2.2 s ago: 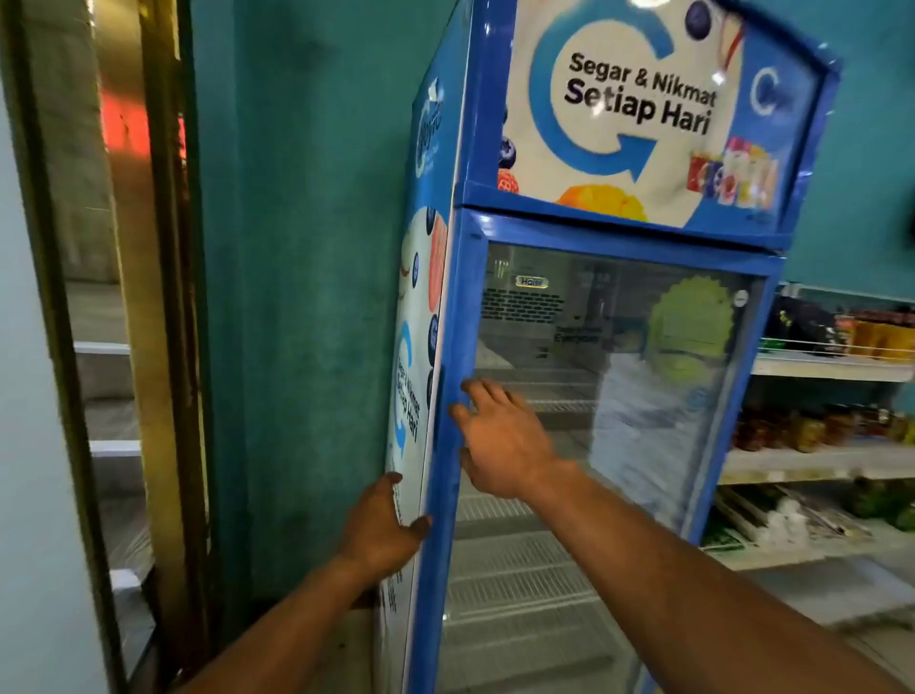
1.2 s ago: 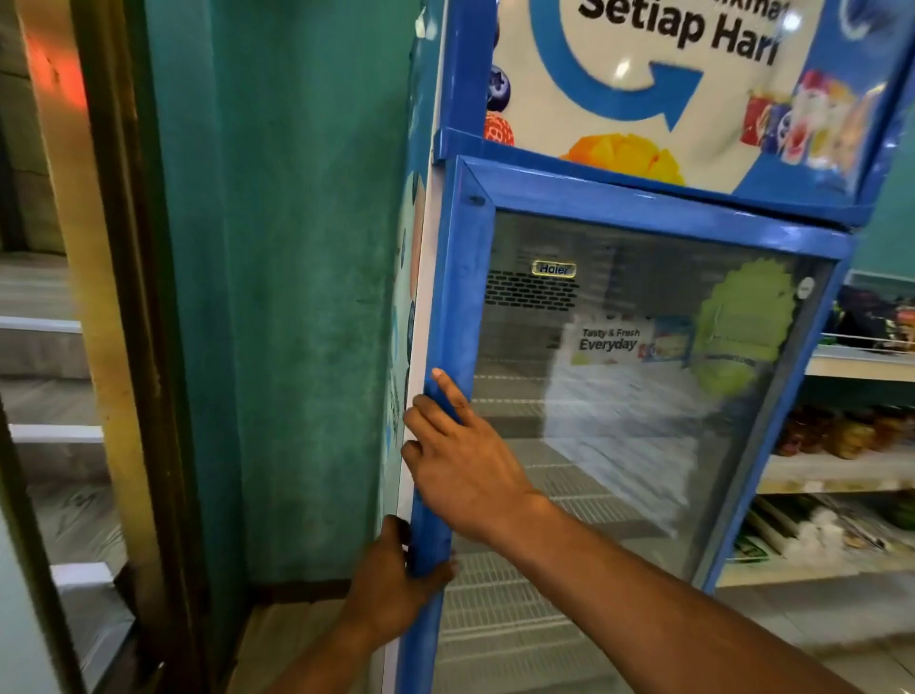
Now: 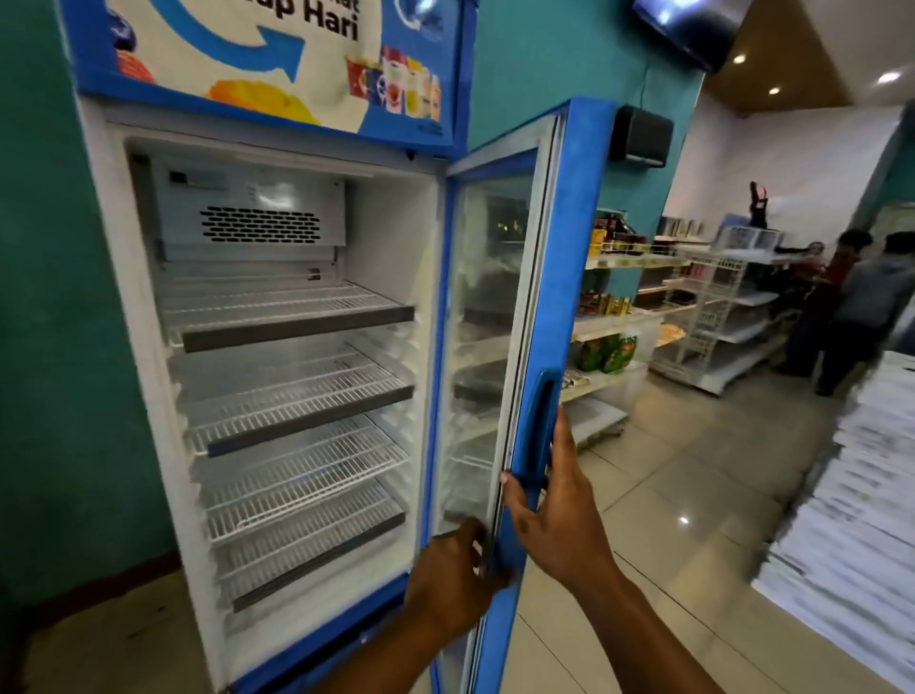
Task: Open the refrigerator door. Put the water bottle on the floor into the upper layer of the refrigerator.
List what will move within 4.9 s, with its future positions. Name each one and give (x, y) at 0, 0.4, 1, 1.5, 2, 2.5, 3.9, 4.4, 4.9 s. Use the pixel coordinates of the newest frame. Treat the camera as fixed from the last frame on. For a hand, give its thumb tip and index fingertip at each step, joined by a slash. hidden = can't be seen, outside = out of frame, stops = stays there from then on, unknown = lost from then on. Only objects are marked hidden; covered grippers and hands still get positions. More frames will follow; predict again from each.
blue-framed glass refrigerator door: (503, 401) (536, 404) (553, 399) (438, 312) stops
small blue-capped water bottle: hidden hidden hidden outside outside outside (155, 377) (203, 262) (190, 273)
small blue-capped water bottle: hidden hidden hidden outside outside outside (258, 352) (262, 264) (247, 275)
left hand: (520, 575)/(490, 553) (605, 557)/(604, 524) (620, 586)/(587, 523) outside outside outside (191, 391)/(161, 348) (224, 279)/(188, 245) (208, 288)/(176, 267)
right hand: (502, 475)/(554, 399) (613, 512)/(633, 469) (653, 498)/(673, 460) (398, 689)/(389, 678) outside outside (257, 338)/(264, 318) (254, 256)/(263, 240) (237, 270)/(249, 252)

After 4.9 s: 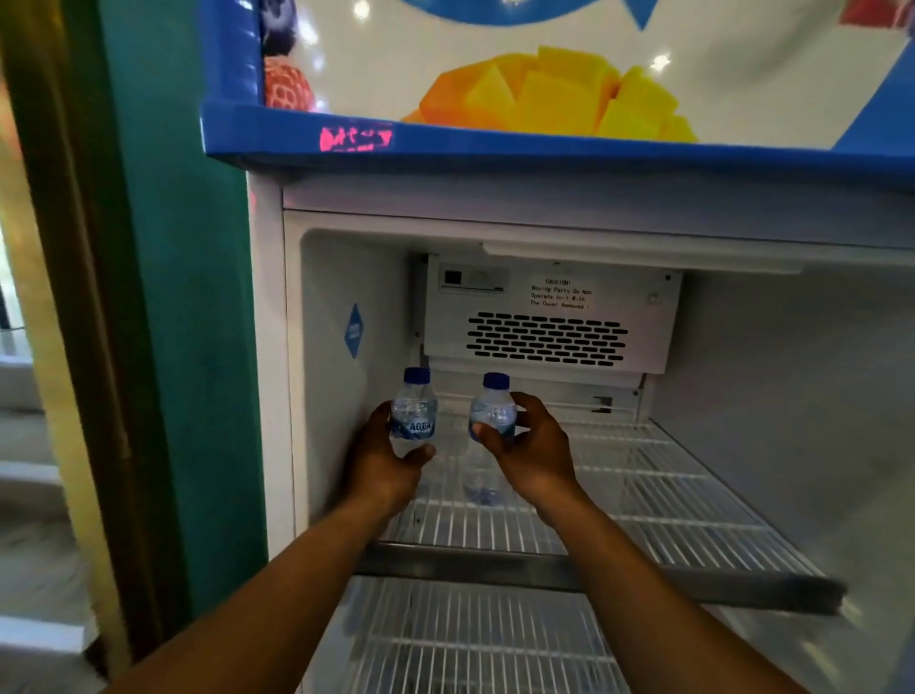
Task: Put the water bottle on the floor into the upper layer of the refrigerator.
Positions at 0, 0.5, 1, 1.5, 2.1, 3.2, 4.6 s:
small blue-capped water bottle: (489, 436) (473, 426) (468, 425) (472, 425) (472, 423) hidden hidden
left hand: (429, 450)/(402, 409) (415, 448)/(394, 406) (426, 439)/(404, 407) (431, 462)/(408, 442) (436, 466)/(398, 438) outside outside
right hand: (473, 430)/(502, 397) (453, 475)/(473, 430) (459, 471)/(471, 435) (463, 469)/(477, 436) (464, 474)/(480, 438) outside outside

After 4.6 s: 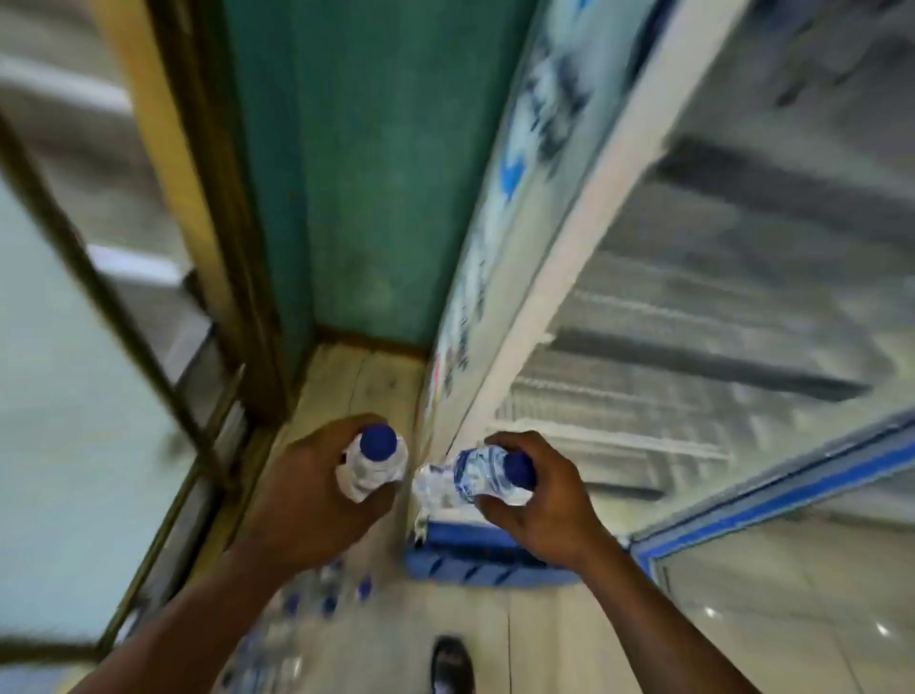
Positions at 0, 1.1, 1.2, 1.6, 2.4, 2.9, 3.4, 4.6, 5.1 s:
small blue-capped water bottle: (475, 477) (898, 39) (895, 37) (861, 43) (874, 38) stops
small blue-capped water bottle: (372, 462) outside outside outside outside outside outside outside outside
left hand: (410, 478)/(398, 420) outside outside outside outside/(874, 53) (884, 122)/(847, 71) (840, 134)/(821, 83) (862, 131)/(861, 79) (853, 137)/(856, 81)
right hand: (496, 493)/(508, 437) (913, 20)/outside (875, 56)/outside (816, 102)/(844, 60) outside outside (886, 112)/(906, 73) (879, 124)/(904, 92) (888, 120)/(910, 86)

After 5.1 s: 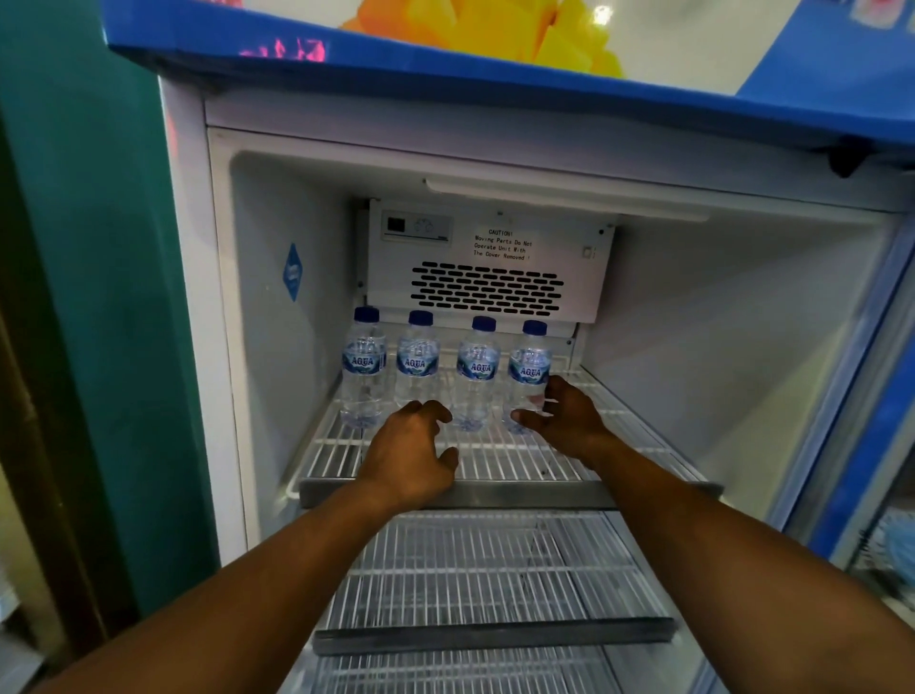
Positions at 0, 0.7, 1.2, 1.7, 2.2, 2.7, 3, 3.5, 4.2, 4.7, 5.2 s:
small blue-capped water bottle: hidden hidden hidden hidden outside outside outside outside (582, 465) (595, 375) (588, 379)
small blue-capped water bottle: hidden hidden hidden hidden hidden outside outside outside (382, 508) (500, 393) (516, 402)
left hand: (458, 449)/(451, 411) (454, 452)/(446, 412) (447, 460)/(442, 416) (250, 671)/(274, 635) outside outside outside outside (417, 576)/(397, 467) (525, 421)/(497, 364) (532, 427)/(506, 373)
right hand: (515, 414)/(532, 384) (510, 414)/(527, 386) (512, 417)/(539, 382) (371, 564)/(368, 549) outside outside outside outside (621, 420)/(613, 394) (569, 387)/(594, 335) (557, 413)/(584, 380)

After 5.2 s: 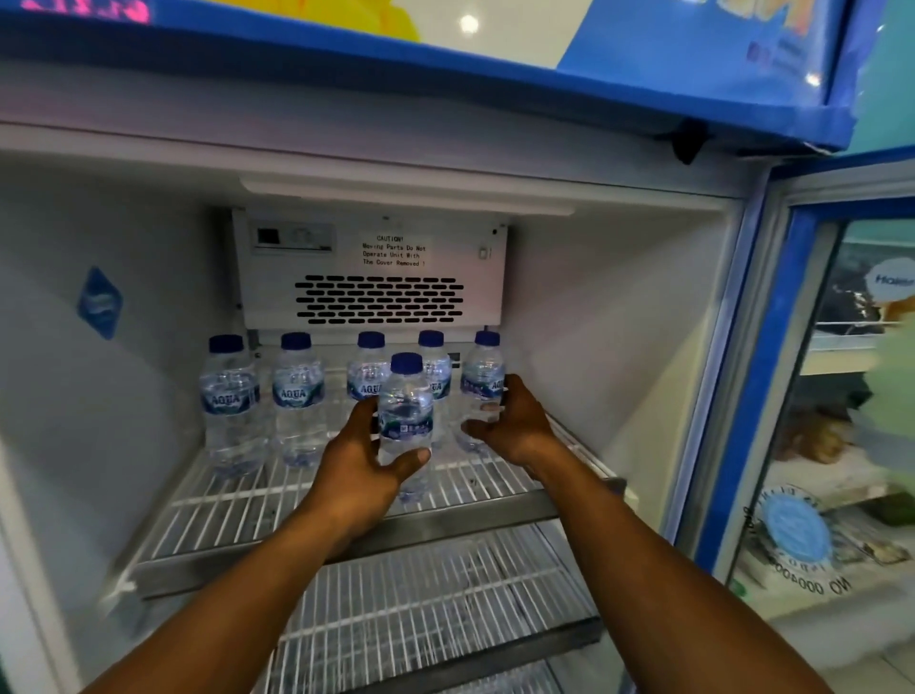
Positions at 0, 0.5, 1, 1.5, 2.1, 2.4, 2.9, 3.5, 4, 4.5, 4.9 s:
small blue-capped water bottle: (406, 425) (406, 423) (411, 419) (503, 395) (534, 380) (534, 381) hidden hidden hidden hidden hidden
left hand: (426, 450)/(394, 393) (429, 459)/(395, 407) (439, 482)/(403, 440) (453, 496)/(406, 433) (437, 487)/(406, 433) (431, 478)/(405, 433) outside outside outside outside outside
right hand: (461, 426)/(486, 387) (457, 420)/(488, 383) (429, 421)/(455, 394) (485, 416)/(518, 388) (524, 399)/(544, 377) (521, 404)/(543, 382) (197, 668)/(191, 652) outside outside outside outside

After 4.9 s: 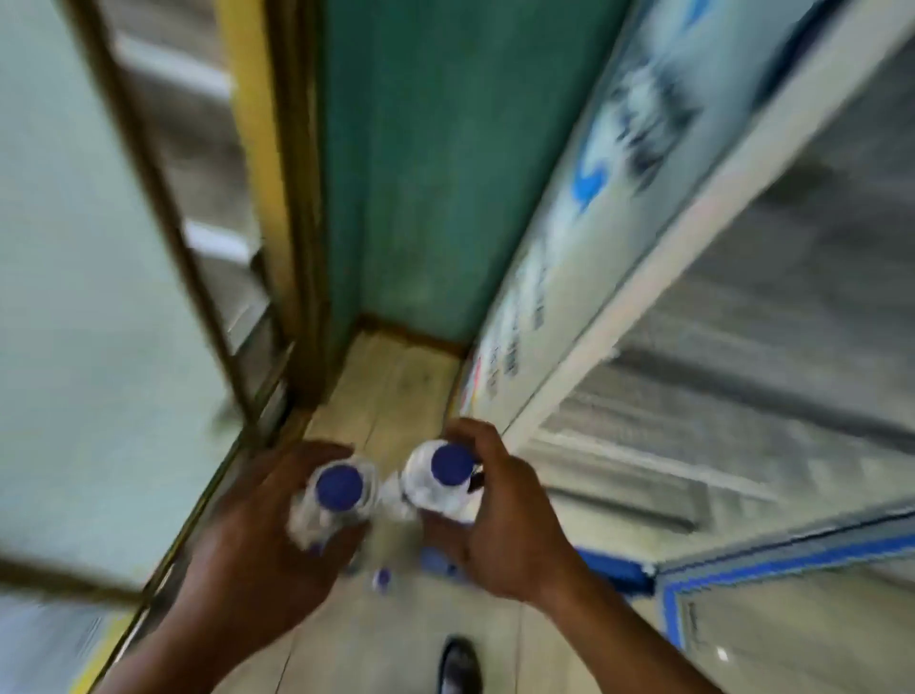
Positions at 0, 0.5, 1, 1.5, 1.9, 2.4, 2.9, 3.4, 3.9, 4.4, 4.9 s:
small blue-capped water bottle: (335, 504) hidden outside outside outside outside outside hidden hidden hidden hidden
small blue-capped water bottle: (433, 478) outside outside outside outside outside outside hidden hidden hidden hidden
small blue-capped water bottle: (279, 594) (279, 594) (279, 594) (279, 594) (279, 594) (279, 594) (279, 594) (279, 594) (279, 594) (278, 599) (285, 491)
small blue-capped water bottle: (318, 573) (318, 573) (318, 573) (318, 573) (318, 573) (318, 573) (318, 573) (318, 573) (318, 573) (320, 570) (375, 492)
right hand: (438, 510)/(463, 429) outside outside outside outside outside outside (379, 513)/(373, 484) (307, 589)/(323, 550) (313, 585)/(321, 556) (371, 508)/(382, 466)

